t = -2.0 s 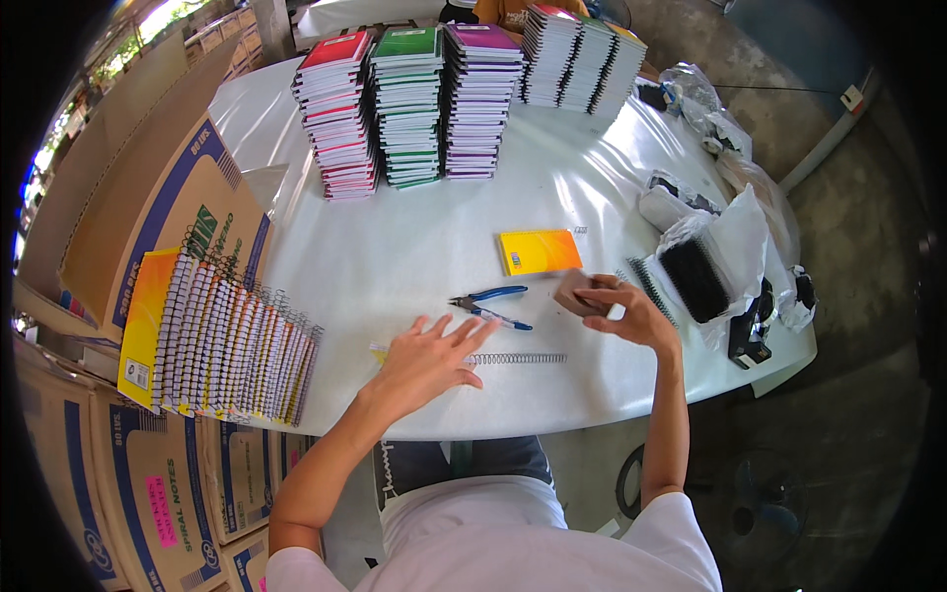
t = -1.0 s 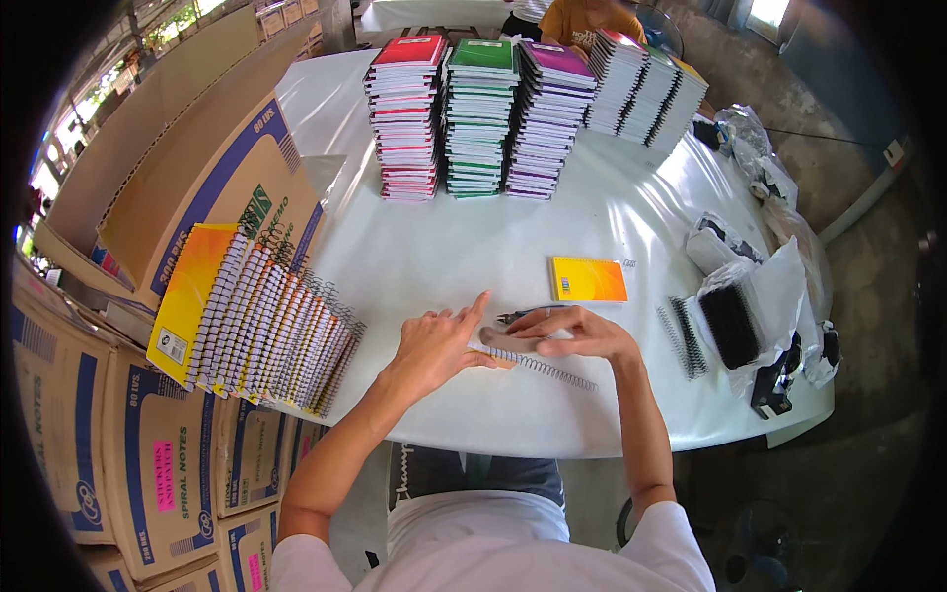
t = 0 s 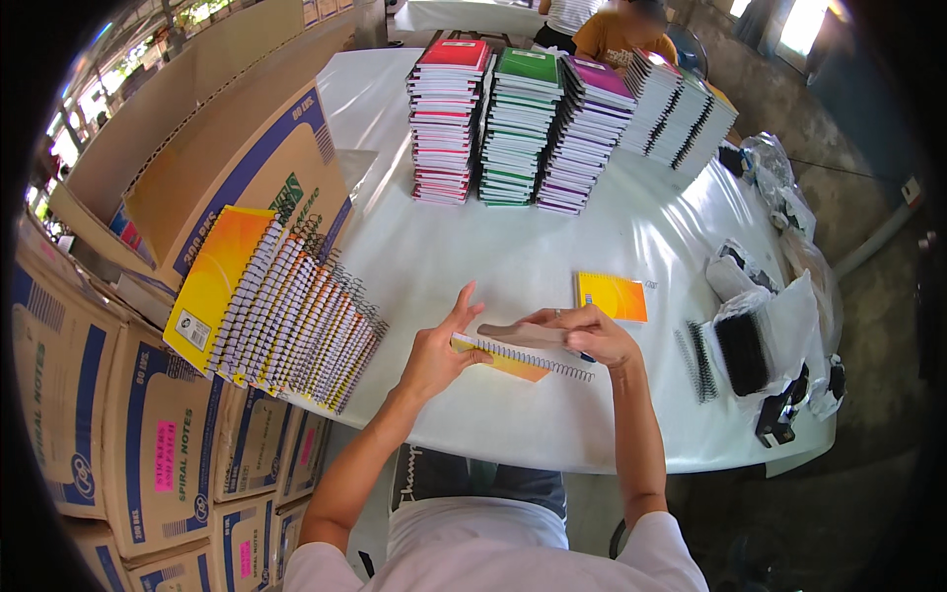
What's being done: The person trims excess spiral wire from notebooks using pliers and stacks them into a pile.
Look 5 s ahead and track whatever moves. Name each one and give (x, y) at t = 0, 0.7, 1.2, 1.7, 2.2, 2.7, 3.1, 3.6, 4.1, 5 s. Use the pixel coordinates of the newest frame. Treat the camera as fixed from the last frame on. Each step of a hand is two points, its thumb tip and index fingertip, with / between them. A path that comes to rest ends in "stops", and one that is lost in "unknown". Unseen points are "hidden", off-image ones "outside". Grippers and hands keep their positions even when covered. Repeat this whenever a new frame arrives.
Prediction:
blue-handled cutting pliers: (554, 333) (554, 333) (553, 323) (502, 370) (543, 338) (550, 354) stops
brown rubbing pad: (521, 334) (631, 345) (625, 369) stops
yellow-orange notebook: (500, 358) (504, 360) (481, 323) (485, 318) (287, 257) (266, 269) (211, 264) (215, 274) stops
yellow-orange notebook: (611, 296) (611, 296) (611, 296) (611, 296) (611, 296) (611, 296) (611, 296) (621, 288) (629, 289) (557, 340)
black spiral wire coil: (525, 357) (514, 354) (489, 310) (497, 313) (320, 279) (289, 265) (192, 245) (194, 254) (194, 254) hidden
left hand: (492, 362)/(469, 280) (487, 359)/(493, 321) (474, 342)/(467, 304) (474, 349)/(482, 304) (303, 330)/(291, 251) (205, 331)/(200, 226) (241, 360)/(226, 306) (297, 416)/(267, 369) (504, 396)/(536, 370) (518, 356)/(486, 287)
right hand: (550, 352)/(525, 339) (629, 373)/(633, 345) (550, 346)/(549, 316) (508, 391)/(498, 360) (549, 344)/(543, 322) (348, 256)/(315, 209) (296, 305)/(262, 293) (643, 283)/(661, 283) (650, 282)/(657, 284) (579, 342)/(590, 325)

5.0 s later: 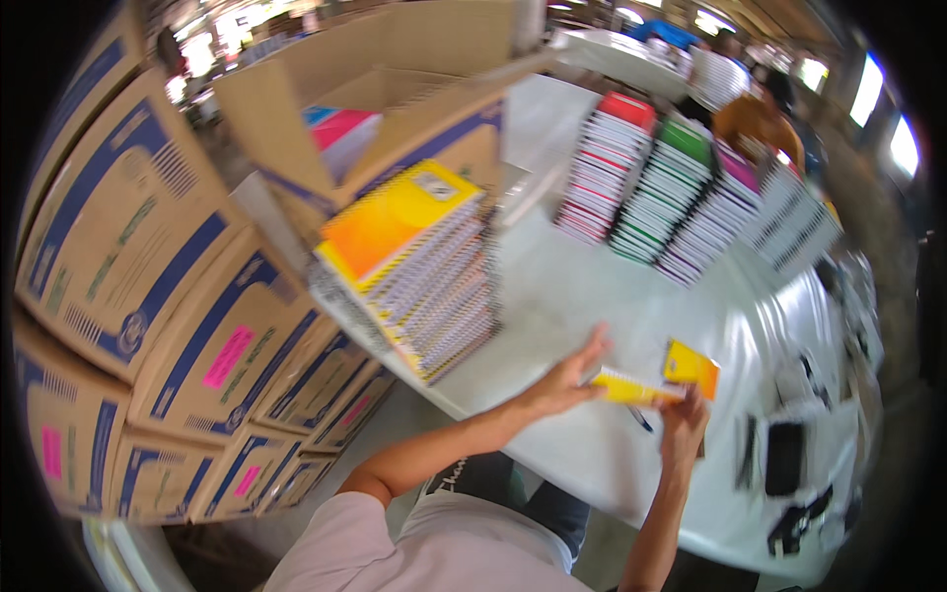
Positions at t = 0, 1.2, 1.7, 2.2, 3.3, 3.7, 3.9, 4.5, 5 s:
blue-handled cutting pliers: (639, 417) (639, 417) (639, 417) (639, 417) (639, 417) (639, 417) (639, 417) (639, 417) (633, 397)
brown rubbing pad: (685, 432) (685, 432) (685, 432) (685, 432) (632, 411) (626, 393) (622, 389) (603, 379) (602, 371)
yellow-orange notebook: (636, 389) (585, 408) (582, 402) (580, 403) (572, 405) (577, 399) stops
black spiral wire coil: hidden hidden (694, 408) (645, 430) (642, 438) (635, 427) (627, 426) (603, 402) (594, 394)
left hand: (601, 392)/(594, 323) (611, 417)/(621, 383) (603, 412)/(624, 382) (605, 412)/(623, 383) (586, 424)/(619, 366) (586, 410)/(611, 348) (577, 405)/(605, 348) (569, 393)/(573, 319) (569, 388)/(569, 327)
right hand: (657, 395)/(670, 384) (765, 417)/(767, 405) (685, 412)/(690, 393) (628, 433)/(625, 415) (649, 413)/(632, 413) (647, 407)/(630, 401) (646, 403)/(627, 403) (627, 390)/(613, 386) (620, 382)/(616, 376)

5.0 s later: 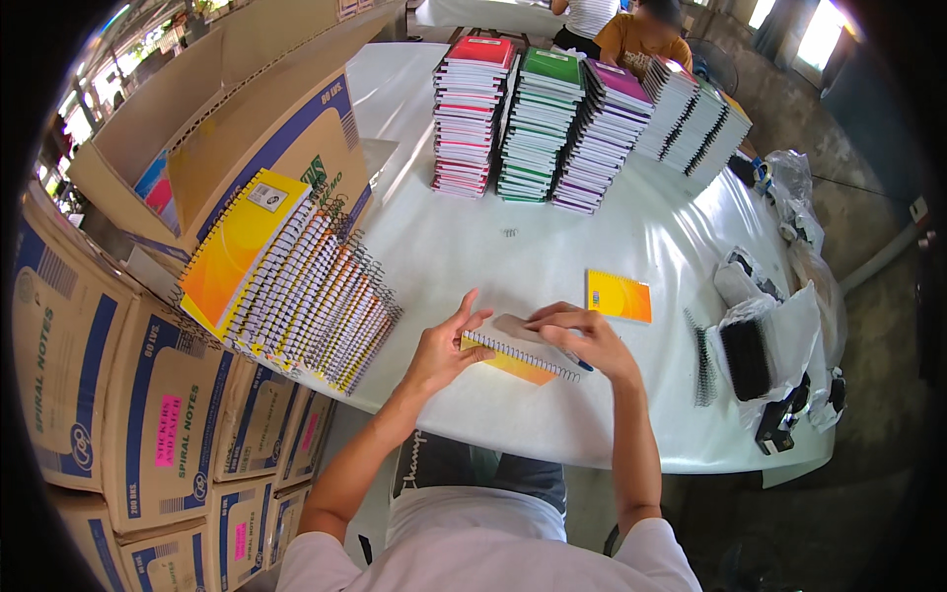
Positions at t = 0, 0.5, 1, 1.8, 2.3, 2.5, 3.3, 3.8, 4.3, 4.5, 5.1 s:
blue-handled cutting pliers: (557, 330) (557, 330) (511, 362) (559, 315) stops
brown rubbing pad: (521, 329) (661, 357) stops
yellow-orange notebook: (509, 358) (499, 331) (486, 319) (424, 305) (270, 233) (246, 247) (236, 243) stops
yellow-orange notebook: (617, 295) (617, 295) (617, 295) (617, 295) (617, 295) (617, 295) (622, 295) (527, 375) (519, 380) (522, 376) (522, 369)
black spiral wire coil: (521, 354) (510, 320) (495, 309) (454, 332) (293, 241) (287, 243) hidden hidden hidden hidden hidden
left hand: (494, 352)/(477, 290) (481, 343)/(482, 309) (483, 340)/(483, 298) (396, 388)/(410, 310) (259, 324)/(231, 236) (279, 336)/(236, 247) (457, 368)/(474, 313) (508, 381)/(512, 319) (547, 394)/(559, 356) (553, 390)/(568, 352) (548, 387)/(566, 350)
right hand: (545, 334)/(540, 328) (573, 352)/(578, 322) (516, 384)/(515, 346) (553, 325)/(551, 295) (404, 185)/(392, 157) (511, 214)/(507, 201) (632, 312)/(645, 286) (538, 382)/(556, 367) (646, 349)/(649, 335) (695, 320)/(699, 313) (589, 379)/(590, 367)

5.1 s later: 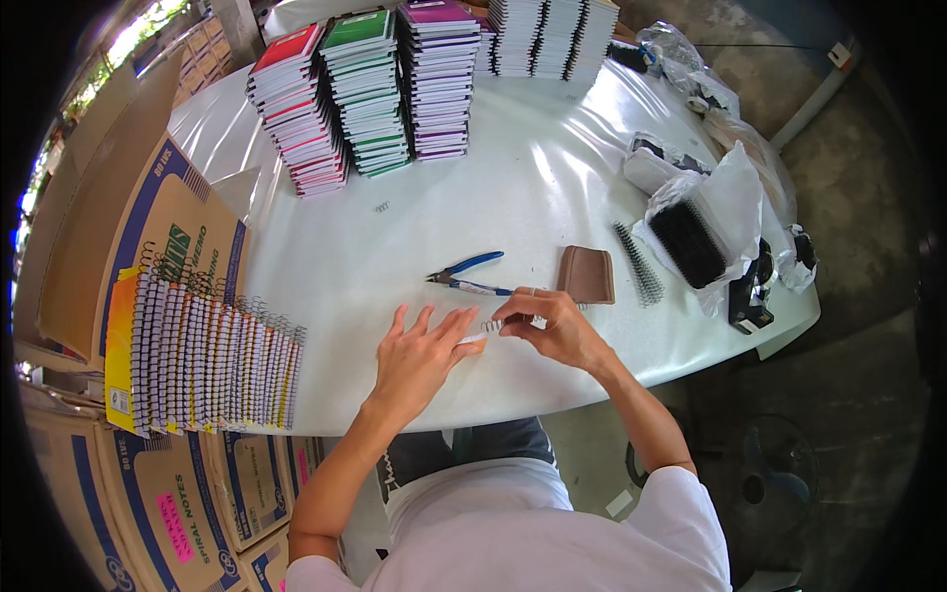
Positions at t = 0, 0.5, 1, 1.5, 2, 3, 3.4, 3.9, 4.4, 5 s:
blue-handled cutting pliers: (462, 275) (462, 275) (462, 275) (462, 275) (462, 275) (462, 275) (462, 275) (461, 268) (430, 342) (447, 299)
brown rubbing pad: (586, 274) (586, 274) (586, 274) (479, 329) (490, 312) (451, 307) (441, 308) (550, 246) stops
yellow-orange notebook: (440, 340) (437, 346) (430, 359) (423, 355) (426, 345) (447, 335) (450, 334) (427, 319) (393, 290) (326, 305)
black spiral wire coil: (521, 321) (521, 334) (528, 355) (522, 349) (501, 338) (470, 329) (462, 328) (431, 303) (401, 285) (357, 289)
left hand: (468, 350)/(472, 306) (471, 351)/(475, 306) (485, 368)/(486, 331) (458, 364)/(445, 291) (450, 352)/(434, 284) (444, 336)/(389, 270) (440, 334)/(391, 275) (414, 328)/(399, 283) (387, 328)/(375, 280) (345, 339)/(330, 279)
right hand: (507, 327)/(502, 314) (509, 344)/(500, 333) (539, 339)/(525, 314) (514, 336)/(489, 330) (502, 323)/(479, 316) (478, 314)/(462, 306) (463, 315)/(450, 304) (486, 279)/(468, 251) (441, 365)/(429, 323) (459, 303)/(448, 297)

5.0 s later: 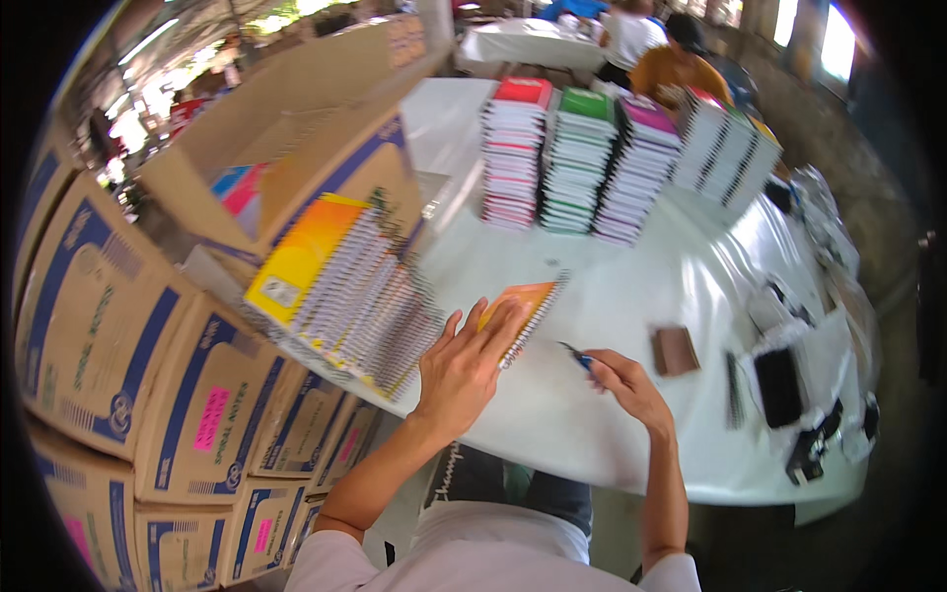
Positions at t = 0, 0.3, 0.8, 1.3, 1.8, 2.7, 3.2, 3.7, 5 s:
yellow-orange notebook: (511, 318) (406, 296) (305, 249) (306, 244) (306, 244) (306, 244) (306, 244) (306, 244) (363, 235)
black spiral wire coil: (534, 318) (438, 314) (280, 237) hidden hidden hidden hidden hidden hidden
stack of yellow spiral notebooks: (352, 302) (352, 302) (352, 302) (352, 302) (352, 302) (352, 302) (352, 302) (357, 307) (394, 301)
left hand: (500, 352)/(520, 300) (384, 378)/(394, 288) (229, 312)/(207, 263) (289, 265)/(258, 217) (278, 291)/(222, 250) (321, 336)/(222, 328) (346, 367)/(276, 358) (343, 383)/(362, 378) (364, 358)/(386, 363)
right hand: (592, 366)/(582, 359) (541, 339)/(538, 288) (370, 250)/(330, 244) (385, 165)/(374, 164) (408, 145)/(380, 163) (437, 185)/(387, 205) (451, 216)/(408, 248) (435, 270)/(408, 303) (490, 325)/(459, 338)

